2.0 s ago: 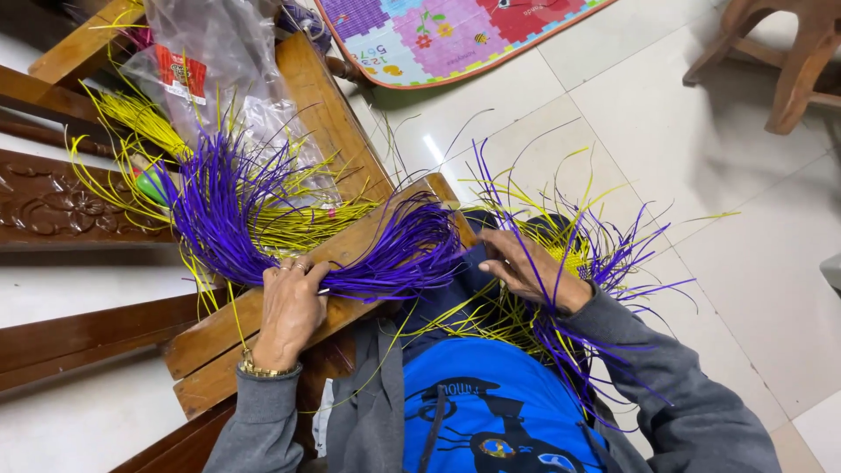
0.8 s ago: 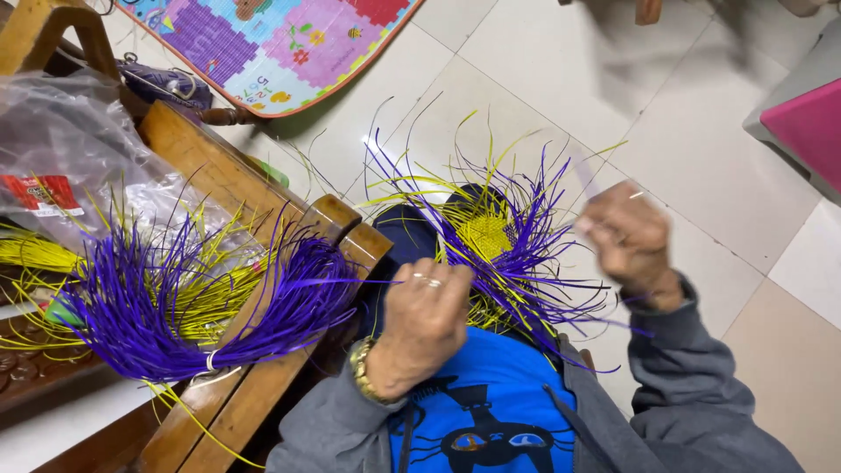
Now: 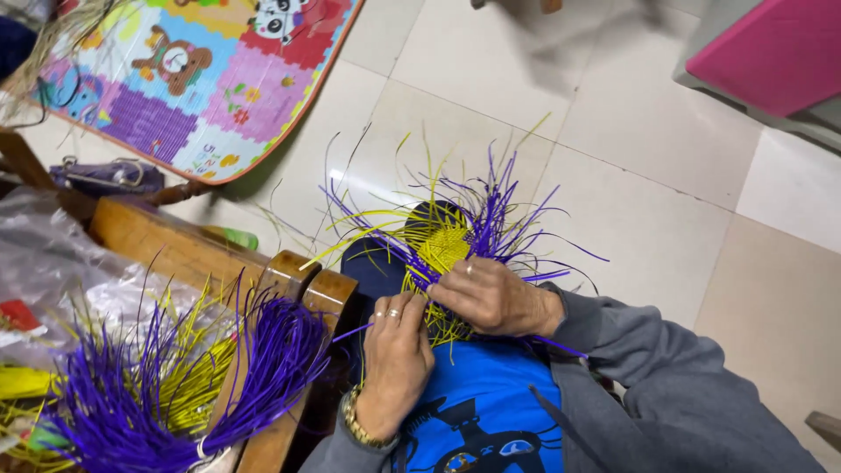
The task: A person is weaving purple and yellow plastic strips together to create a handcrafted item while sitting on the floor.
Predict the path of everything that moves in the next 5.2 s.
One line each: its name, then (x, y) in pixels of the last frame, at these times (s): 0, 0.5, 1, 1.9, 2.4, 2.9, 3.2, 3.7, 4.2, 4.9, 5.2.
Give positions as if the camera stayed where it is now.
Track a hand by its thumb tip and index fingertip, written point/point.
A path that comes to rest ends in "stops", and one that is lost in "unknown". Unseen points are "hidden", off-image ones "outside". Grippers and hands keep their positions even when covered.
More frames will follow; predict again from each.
purple and yellow woven piece: (449, 250) (449, 250) (449, 250) (449, 250) (449, 250) (449, 250) (449, 250) (449, 250) (449, 250) (434, 257) (439, 260)
single purple plastic strip: (428, 294) (523, 227) (486, 197) (429, 317) (437, 259) (382, 258) (396, 255) (389, 249) (469, 215) (436, 254) hidden
left hand: (421, 323)/(424, 295) (443, 324)/(444, 320) (306, 353)/(318, 349) (429, 332)/(435, 334) (360, 393)/(378, 393) (371, 260)/(370, 255) (389, 254)/(389, 251) (277, 335)/(302, 339) (399, 266)/(400, 264) (410, 251)/(403, 258) (422, 247)/(420, 250)
right hand: (446, 302)/(432, 287) (496, 239)/(494, 245) (617, 102)/(611, 90) (436, 303)/(421, 300) (532, 125)/(519, 135) (460, 194)/(453, 192) (426, 253)/(424, 258) (485, 199)/(483, 202) (557, 175)/(560, 169) (434, 250)/(425, 246) (441, 253)/(428, 254)

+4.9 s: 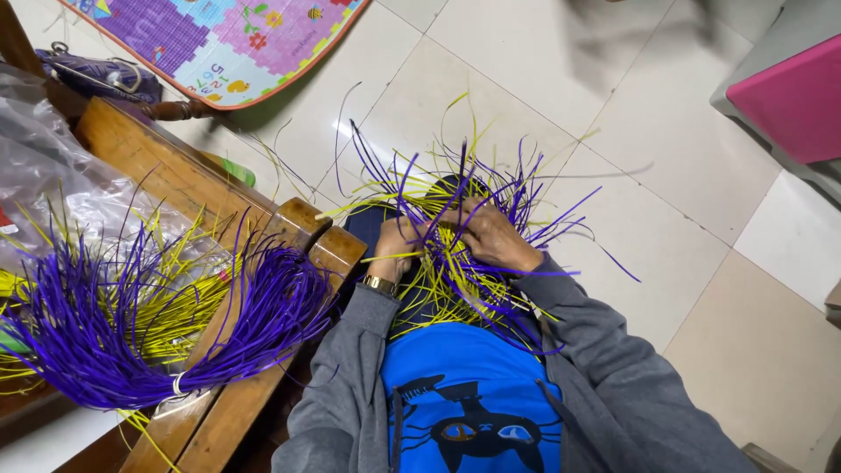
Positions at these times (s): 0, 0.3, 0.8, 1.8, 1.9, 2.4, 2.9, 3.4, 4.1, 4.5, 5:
purple and yellow woven piece: (455, 236) (459, 241) (467, 251) (464, 255) (465, 252) (472, 248) (468, 254) (467, 255) (476, 256) (471, 253) (469, 254)
left hand: (430, 225)/(421, 231) (441, 224)/(438, 227) (451, 244)/(450, 247) (448, 237)/(447, 243) (444, 239)/(447, 245) (445, 240)/(446, 247) (453, 239)/(454, 244) (451, 239)/(452, 241) (454, 238)/(460, 243) (453, 247)/(454, 250) (450, 250)/(453, 254)
right hand: (458, 230)/(450, 224) (464, 234)/(451, 233) (463, 249)/(470, 246) (459, 247)/(446, 246) (472, 250)/(457, 248) (482, 272)/(460, 261) (476, 241)/(471, 235) (471, 247)/(467, 247) (488, 258)/(502, 275) (472, 258)/(489, 271) (456, 239)/(451, 244)

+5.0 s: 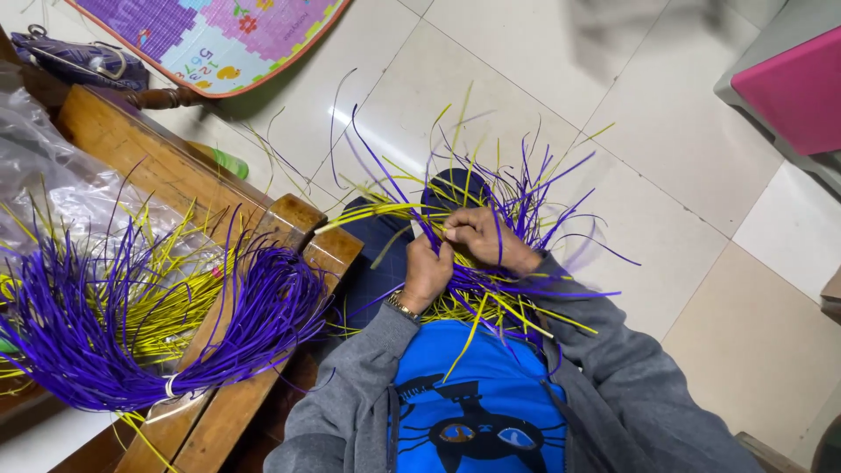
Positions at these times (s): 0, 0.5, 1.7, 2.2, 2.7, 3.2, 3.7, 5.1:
purple and yellow woven piece: (465, 250) (465, 252) (463, 245) (465, 249) (471, 240) (471, 244) (491, 250) (471, 245)
left hand: (446, 245)/(449, 249) (441, 240)/(449, 251) (436, 230)/(438, 249) (441, 234)/(445, 243) (436, 232)/(437, 235) (447, 234)/(445, 250) (462, 236)/(463, 253) (441, 223)/(430, 234)
right hand: (452, 235)/(447, 240) (447, 233)/(452, 232) (455, 257)/(466, 257) (448, 253)/(456, 256) (444, 265)/(439, 250) (471, 243)/(471, 246) (573, 177)/(582, 181) (468, 235)/(469, 238)

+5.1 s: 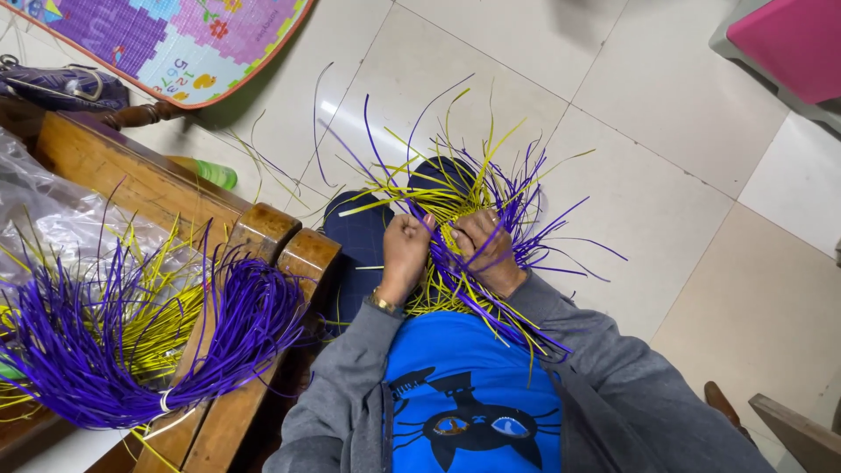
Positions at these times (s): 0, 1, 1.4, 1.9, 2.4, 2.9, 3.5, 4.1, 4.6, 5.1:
purple and yellow woven piece: (460, 236) (460, 240) (460, 241) (463, 248) (464, 247) (466, 247) (463, 249) (467, 254) (465, 248) (467, 241)
left hand: (429, 216)/(420, 228) (448, 230)/(444, 236) (444, 229)/(445, 237) (440, 234)/(444, 235) (444, 233)/(443, 241) (446, 230)/(449, 236) (442, 233)/(448, 236) (448, 235)/(448, 242) stops
right hand: (454, 228)/(457, 231) (455, 231)/(456, 230) (457, 232)/(460, 231) (449, 231)/(443, 227) (449, 224)/(447, 226) (461, 264)/(460, 260) (460, 246)/(465, 245) (442, 231)/(441, 239) (466, 244)/(463, 239) (468, 251)/(464, 252)

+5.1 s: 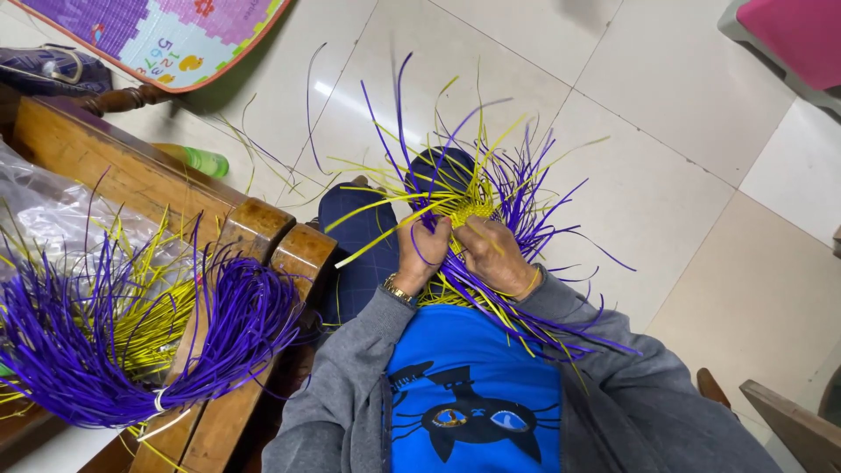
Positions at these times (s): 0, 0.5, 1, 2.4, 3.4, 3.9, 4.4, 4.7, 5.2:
purple and yellow woven piece: (465, 229) (461, 238) (459, 236) (458, 242) stops
left hand: (448, 221)/(448, 229) (447, 221)/(447, 229) (438, 209)/(439, 210) (436, 228)/(441, 232) (435, 225)/(445, 234) (438, 228)/(444, 231) (438, 230)/(439, 240) (442, 226)/(446, 233) (438, 226)/(448, 229)
right hand: (467, 239)/(463, 241) (487, 211)/(468, 237) (446, 239)/(449, 232) (458, 229)/(448, 212) (453, 236)/(444, 217) (444, 220)/(435, 215) (451, 223)/(440, 219) (463, 232)/(441, 230) (454, 234)/(446, 233)

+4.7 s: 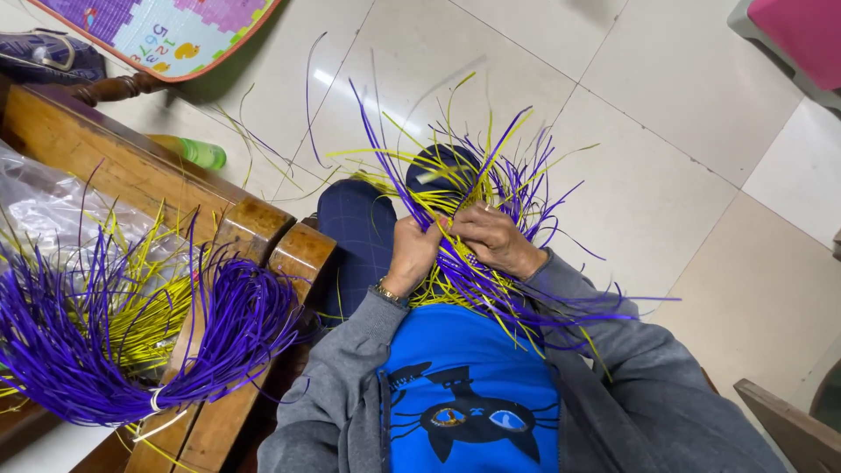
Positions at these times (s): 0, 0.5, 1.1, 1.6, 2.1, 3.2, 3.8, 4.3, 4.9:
purple and yellow woven piece: (460, 242) (462, 240) (461, 236) (463, 240) (465, 241) (456, 252) (459, 254) (466, 254) (483, 245)
left hand: (442, 222)/(446, 229) (438, 222)/(447, 225) (447, 223)/(449, 228) (438, 217)/(448, 232) (449, 215)/(443, 217) (433, 229)/(433, 236) (423, 240)/(433, 245) (437, 236)/(441, 234) (428, 229)/(425, 227)
right hand: (463, 228)/(441, 226) (454, 230)/(446, 229) (463, 220)/(456, 210) (444, 217)/(429, 209) (459, 259)/(455, 233) (446, 242)/(436, 224) (439, 226)/(423, 222) (446, 241)/(440, 241) (459, 211)/(460, 218)

